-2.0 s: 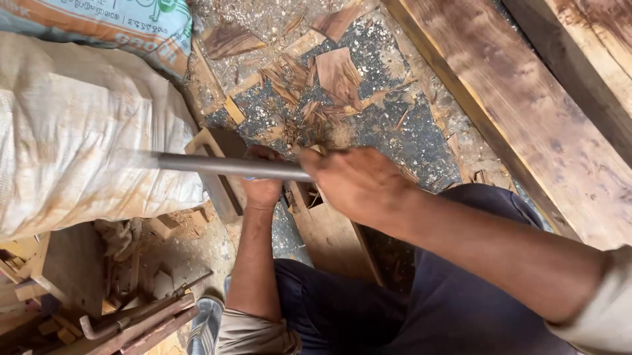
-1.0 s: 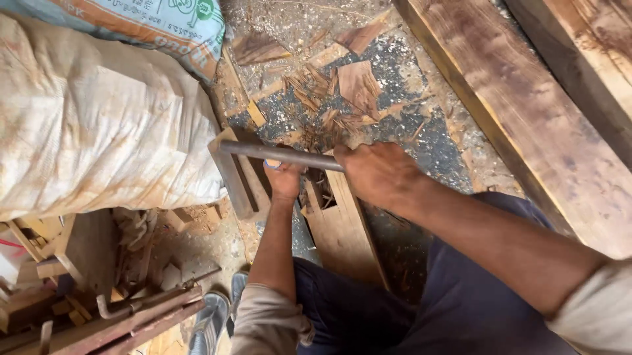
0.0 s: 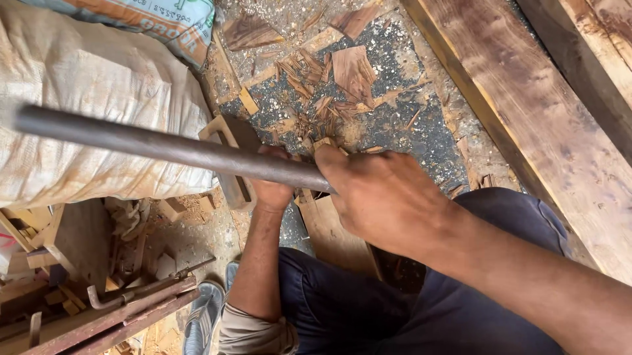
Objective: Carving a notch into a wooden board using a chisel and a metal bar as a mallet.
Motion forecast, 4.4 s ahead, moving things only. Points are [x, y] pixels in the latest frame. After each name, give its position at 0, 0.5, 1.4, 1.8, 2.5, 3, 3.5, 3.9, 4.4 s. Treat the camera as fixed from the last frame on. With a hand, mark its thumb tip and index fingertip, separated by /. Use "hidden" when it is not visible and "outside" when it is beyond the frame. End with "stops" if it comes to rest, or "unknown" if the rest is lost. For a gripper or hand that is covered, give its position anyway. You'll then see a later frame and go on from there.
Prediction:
round metal bar: [193, 153] [191, 157] [162, 119] [209, 135] [250, 111] [185, 126] [219, 172] [253, 189] [260, 189]
wood-handled chisel with blue ring: [258, 179] [265, 179] [265, 163] [276, 165] [252, 187] [264, 185] [256, 189] [273, 196] [273, 176]
left hand: [293, 157]/[284, 157] [293, 160]/[284, 155] [292, 156]/[284, 153] [307, 157]/[302, 153] [279, 172]/[265, 179] [289, 170]/[277, 174] [287, 174]/[270, 159] [294, 175]/[284, 164] [300, 172]/[290, 172]
right hand: [346, 181]/[335, 164] [342, 177]/[331, 168] [325, 175]/[315, 152] [336, 180]/[326, 162] [325, 179]/[343, 173] [321, 186]/[331, 178] [341, 188]/[323, 177] [351, 188]/[334, 179] [351, 187]/[336, 180]

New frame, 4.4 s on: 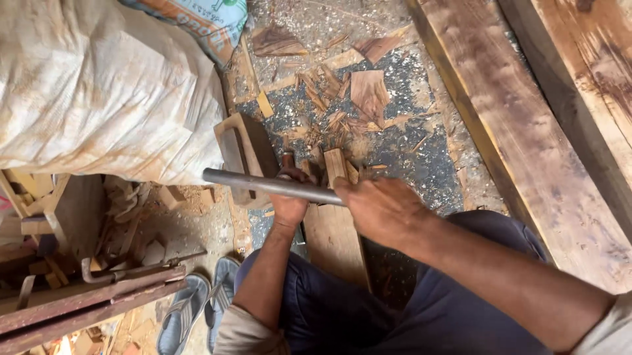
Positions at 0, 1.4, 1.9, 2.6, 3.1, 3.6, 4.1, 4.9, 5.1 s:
round metal bar: [281, 187] [279, 119] [276, 170] [214, 148] [264, 156] [238, 145] [272, 178] [258, 182] [283, 191]
wood-handled chisel with blue ring: [285, 178] [274, 180] hidden hidden [287, 172] [265, 183] [292, 195] [275, 184] [270, 181]
left hand: [313, 179]/[303, 178] [302, 168]/[290, 171] [301, 166]/[299, 176] [311, 170]/[304, 165] [311, 169]/[306, 168] [293, 175]/[283, 170] [312, 188]/[304, 181] [314, 185]/[303, 186] [315, 185]/[308, 182]
right hand: [369, 198]/[355, 190] [386, 187]/[385, 181] [377, 195]/[362, 187] [355, 183]/[344, 167] [361, 185]/[352, 173] [356, 192]/[352, 180] [358, 195]/[349, 190] [355, 200]/[347, 190] [361, 210]/[352, 199]

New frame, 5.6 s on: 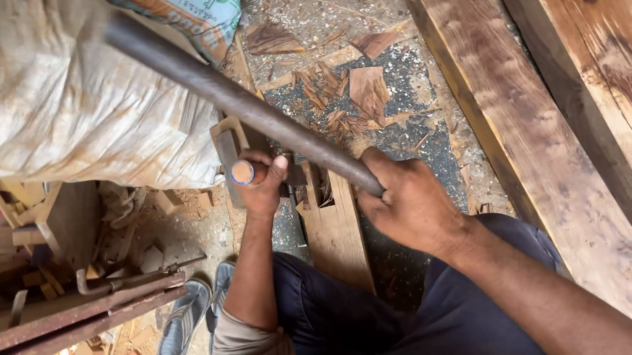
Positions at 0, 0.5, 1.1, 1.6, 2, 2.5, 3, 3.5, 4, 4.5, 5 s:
round metal bar: [257, 113] [287, 172] [276, 162] [277, 176] [298, 183] [311, 168] [340, 96] [337, 146] [339, 153] [369, 90] [350, 113]
wood-handled chisel with blue ring: [253, 173] [288, 183] [279, 178] [273, 182] [283, 176] [295, 170] [286, 158] [311, 159] [311, 154] [252, 169] [254, 177]
left hand: [285, 162]/[271, 162] [314, 165]/[301, 167] [303, 163]/[298, 162] [307, 168]/[299, 169] [318, 161]/[309, 172] [317, 170]/[316, 163] [311, 155]/[300, 158] [330, 162]/[323, 150] [329, 156]/[322, 144] [276, 159]/[262, 157] [272, 163]/[264, 169]
right hand: [366, 192]/[365, 185] [376, 198]/[360, 172] [368, 198]/[360, 178] [369, 199]/[361, 189] [384, 210]/[366, 179] [385, 199]/[381, 185] [379, 183]/[393, 187] [394, 188]/[400, 179] [395, 202]/[401, 197] [395, 193]/[406, 195] [384, 200]/[393, 199]

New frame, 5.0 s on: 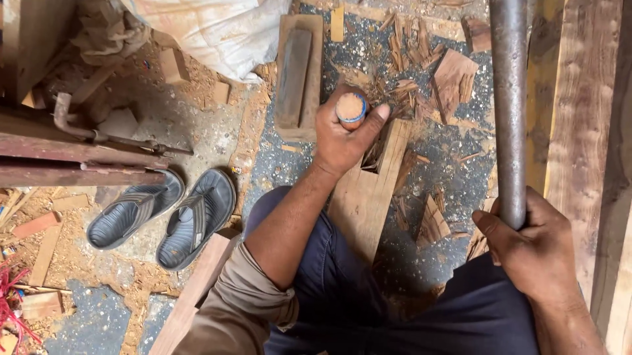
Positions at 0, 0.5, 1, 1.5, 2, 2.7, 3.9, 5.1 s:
round metal bar: [511, 113] [499, 119] [502, 128] [371, 116] [381, 128] [631, 121] [420, 86] outside
wood-handled chisel with blue ring: [351, 112] [358, 124] [361, 124] [362, 130] [371, 136] [385, 112] [397, 115] [358, 102]
left hand: [384, 110]/[367, 110] [389, 120]/[373, 120] [388, 121]/[374, 119] [394, 127]/[387, 123] [389, 122]/[381, 119] [408, 108]/[397, 105] [418, 124]/[407, 113] [391, 94]/[374, 99]
right hand: [478, 215]/[492, 220] [475, 215]/[490, 221] [470, 218]/[485, 223] [467, 184]/[462, 169] [463, 192]/[457, 168] [511, 227]/[524, 233] [476, 177]/[491, 171] [526, 191]/[542, 195]

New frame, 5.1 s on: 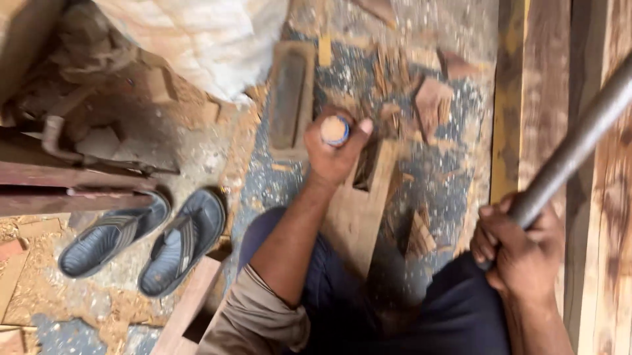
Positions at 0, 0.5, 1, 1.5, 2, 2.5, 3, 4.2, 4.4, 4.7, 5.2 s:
round metal bar: [565, 160] [545, 143] [516, 147] [354, 138] [365, 122] [377, 137] [559, 177] [503, 137] [520, 138] [364, 119] [377, 115]
wood-handled chisel with blue ring: [335, 133] [337, 145] [333, 136] [341, 146] [358, 136] [369, 143] [340, 125] [344, 122] [350, 124] [359, 133] [371, 135]
left hand: [364, 126]/[349, 131] [367, 134]/[352, 139] [365, 126]/[349, 133] [376, 130]/[359, 134] [384, 135]/[375, 127] [395, 152]/[388, 139] [375, 123]/[358, 123] [378, 117]/[362, 124] [384, 119]/[367, 124] [391, 129]/[379, 121] [404, 146]/[394, 128]
right hand: [487, 213]/[500, 216] [471, 216]/[485, 218] [457, 227]/[471, 227] [444, 199]/[447, 197] [448, 185]/[453, 179] [455, 201]/[458, 198] [486, 215]/[506, 227] [465, 216]/[492, 229] [471, 211]/[501, 218] [452, 179]/[466, 173] [446, 178]/[462, 163]

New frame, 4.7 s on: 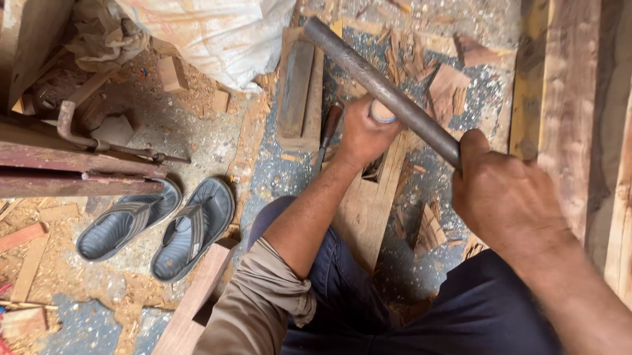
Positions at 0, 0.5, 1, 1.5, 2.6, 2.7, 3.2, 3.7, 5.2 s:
round metal bar: [389, 98] [402, 96] [421, 108] [575, 207] [512, 77] [478, 100] [458, 99] [461, 133] hidden
wood-handled chisel with blue ring: [381, 114] [394, 118] [403, 125] [426, 110] [421, 113] [424, 116] [419, 120] [416, 125] [404, 121]
left hand: [416, 111]/[404, 103] [428, 129]/[418, 111] [432, 138]/[423, 115] [437, 120]/[428, 98] [446, 97]/[428, 100] [447, 109]/[430, 107] [432, 108]/[421, 110] [433, 114]/[418, 114] [423, 115]/[408, 113]
right hand: [480, 163]/[495, 158] [471, 163]/[490, 148] [483, 179]/[493, 175] [550, 192]/[557, 208] [534, 151]/[563, 103] [509, 165]/[531, 109] [474, 166]/[491, 111] [480, 195]/[488, 146] unknown

